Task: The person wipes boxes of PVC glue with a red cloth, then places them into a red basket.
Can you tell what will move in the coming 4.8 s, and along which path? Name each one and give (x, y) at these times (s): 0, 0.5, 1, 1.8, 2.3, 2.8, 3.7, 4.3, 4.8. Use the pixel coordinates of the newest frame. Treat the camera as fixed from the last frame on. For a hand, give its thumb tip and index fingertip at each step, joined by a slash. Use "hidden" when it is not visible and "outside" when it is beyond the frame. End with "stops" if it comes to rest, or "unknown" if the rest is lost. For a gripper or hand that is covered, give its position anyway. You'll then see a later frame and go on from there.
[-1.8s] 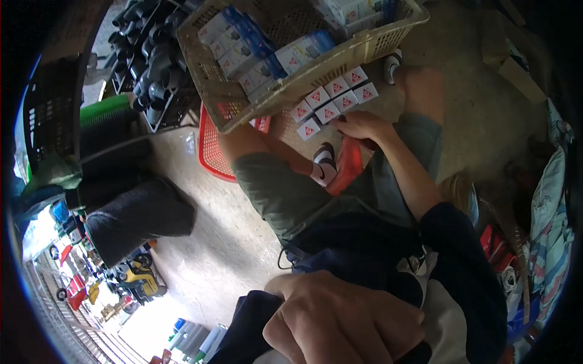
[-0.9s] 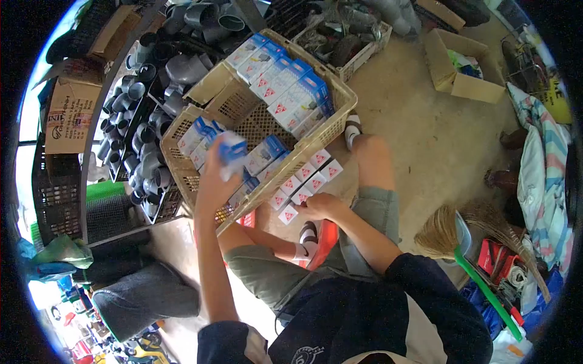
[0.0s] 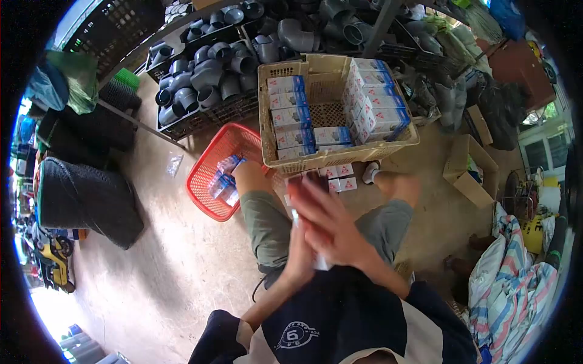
red cloth: (308, 198) (309, 202) (344, 221) (336, 219) (355, 195) (355, 213) (355, 203) (319, 195) (357, 235)
blue and white glue box: (310, 238) (298, 227) (296, 209) (291, 197) (316, 211) (311, 209) (329, 208) (297, 229) (328, 236)
left hand: (293, 213)/(302, 196) (280, 201)/(286, 176) (264, 193)/(292, 172) (274, 184)/(280, 164) (305, 184)/(302, 162) (274, 189)/(294, 170) (311, 208)/(304, 166) (268, 197)/(279, 175) (302, 244)/(292, 191)
right hand: (305, 241)/(296, 205) (314, 228)/(306, 188) (343, 227)/(333, 193) (332, 250)/(331, 204) (345, 218)/(351, 166) (352, 228)/(341, 193) (340, 211)/(339, 172) (316, 233)/(309, 191) (348, 209)/(328, 186)

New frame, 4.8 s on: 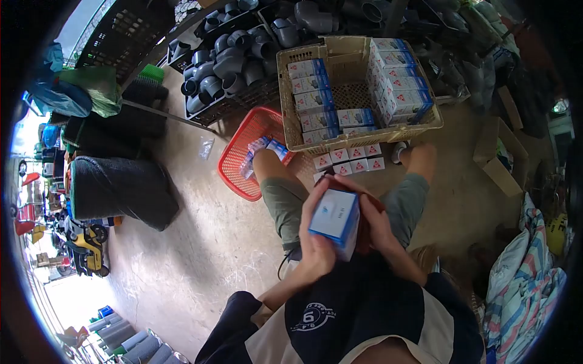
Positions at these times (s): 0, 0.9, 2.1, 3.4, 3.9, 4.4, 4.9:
red cloth: (364, 223) (348, 208) (328, 214) (371, 216) (371, 215) (367, 198) (365, 194)
blue and white glue box: (335, 223) (314, 206) (301, 218) (250, 181) (257, 173) stops
left hand: (305, 231)/(304, 180) (281, 192)/(294, 172) (312, 233)/(285, 194) (240, 183)/(250, 178) (220, 159)/(215, 156) (178, 205)/(147, 182) (208, 174)/(183, 158)
right hand: (356, 197)/(340, 174) (337, 204)/(332, 176) (317, 191)/(304, 177) (379, 199)/(371, 203) (377, 197)/(370, 202) (362, 185)/(364, 189) (347, 182)/(356, 185)

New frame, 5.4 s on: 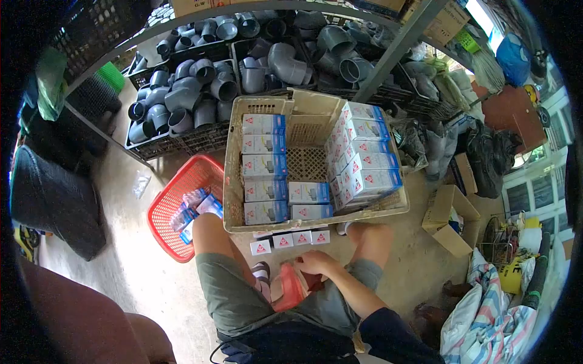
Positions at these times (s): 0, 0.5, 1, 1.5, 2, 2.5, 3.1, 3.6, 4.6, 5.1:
red cloth: (312, 278) (311, 279) (312, 280) (313, 281) (314, 284) (315, 287) (278, 295) (285, 306) (301, 329) (300, 325)
blue and white glue box: (309, 192) (309, 192) (309, 192) (315, 195) (322, 173) (245, 297) (273, 316) (255, 313) (243, 300) (251, 307)
left hand: (135, 279)/(106, 257) (159, 269)/(137, 249) (271, 216)/(275, 204) (307, 204)/(332, 185) (327, 190)/(340, 161) (216, 287)/(252, 273) (256, 305)/(259, 282) (247, 305)/(244, 276) (242, 298)/(246, 274) (237, 314)/(233, 278)
right hand: (295, 263)/(301, 262) (293, 263)/(301, 264) (295, 262)/(302, 263) (295, 261)/(300, 261) (297, 259)/(303, 260) (317, 276)/(304, 264) (265, 317)/(259, 280) (280, 316)/(274, 288) (287, 337)/(289, 307) (294, 316)/(290, 288)

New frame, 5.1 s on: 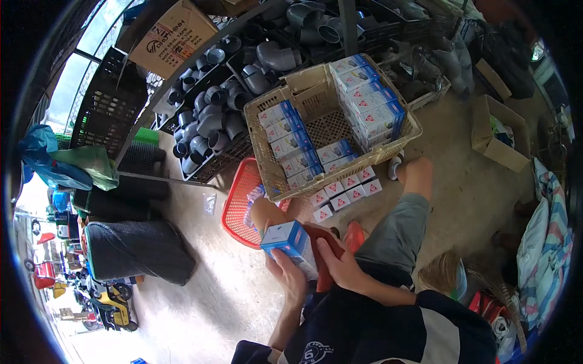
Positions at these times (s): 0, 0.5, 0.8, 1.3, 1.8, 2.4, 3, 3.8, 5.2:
red cloth: (323, 253) (320, 248) (314, 247) (315, 240) (318, 240) (308, 250) (308, 236) (338, 235) (373, 247)
blue and white glue box: (291, 249) (292, 237) (281, 232) (314, 260) (291, 242) (293, 244) (284, 232) (284, 242) (241, 215)
left hand: (268, 247)/(269, 227) (273, 240)/(274, 220) (254, 234)/(281, 213) (301, 244)/(311, 234) (266, 240)/(285, 219) (266, 232)/(275, 212) (264, 225)/(278, 209) (273, 230)/(281, 220) (238, 221)/(244, 219)
right hand: (314, 244)/(308, 223) (315, 251)/(314, 217) (313, 261)/(307, 230) (303, 239)/(292, 216) (311, 230)/(304, 215) (300, 249)/(290, 225) (299, 246)/(292, 226) (339, 230)/(326, 215) (379, 226)/(372, 230)

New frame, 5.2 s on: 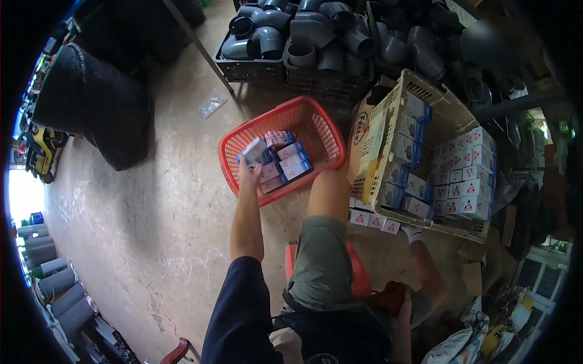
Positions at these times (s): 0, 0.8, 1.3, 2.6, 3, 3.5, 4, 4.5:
red cloth: (390, 298) (391, 258) hidden (430, 330) (418, 331) (462, 339) (464, 340) (436, 327)
blue and white glue box: (416, 207) (416, 207) (416, 207) (374, 289) (407, 302) (405, 293) (390, 287) (399, 293)
left hand: (242, 155)/(248, 157) (296, 235)/(299, 228) (437, 211)/(451, 202) (400, 295)/(397, 272) (436, 310)/(436, 281) (431, 319)/(429, 276) (414, 319)/(408, 282) (424, 307)/(418, 273)
right hand: (409, 286)/(397, 282) (388, 250)/(388, 250) (385, 251)/(385, 251) (420, 336)/(443, 311) (440, 311)/(430, 291) (442, 355)/(470, 335) (450, 349)/(478, 326) (453, 312)/(447, 292)

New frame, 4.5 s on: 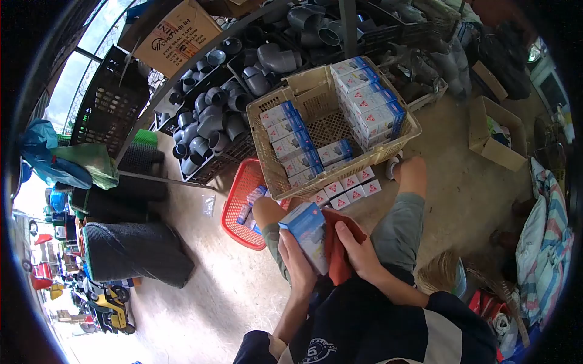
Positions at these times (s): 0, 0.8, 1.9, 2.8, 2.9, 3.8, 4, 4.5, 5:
red cloth: (340, 246) (326, 257) (322, 260) (318, 252) (322, 255) (333, 258) (339, 248) (312, 255) (315, 264)
blue and white glue box: (307, 237) (286, 234) (283, 232) (284, 241) (291, 240) (311, 264) (314, 266) (291, 260) (282, 243)
left hand: (282, 235)/(293, 217) (255, 228)/(270, 212) (253, 222)/(272, 203) (257, 240)/(278, 214) (270, 241)/(284, 217) (329, 261)/(316, 239) (298, 278)/(307, 243) (261, 245)/(288, 229) (256, 236)/(285, 215)
right hand: (335, 225)/(325, 214) (320, 239)/(317, 225) (322, 261)/(309, 236) (309, 238)/(304, 212) (310, 237)/(306, 210) (324, 258)/(307, 242) (328, 233)/(315, 226) (301, 268)/(291, 240) (306, 262)/(293, 238)

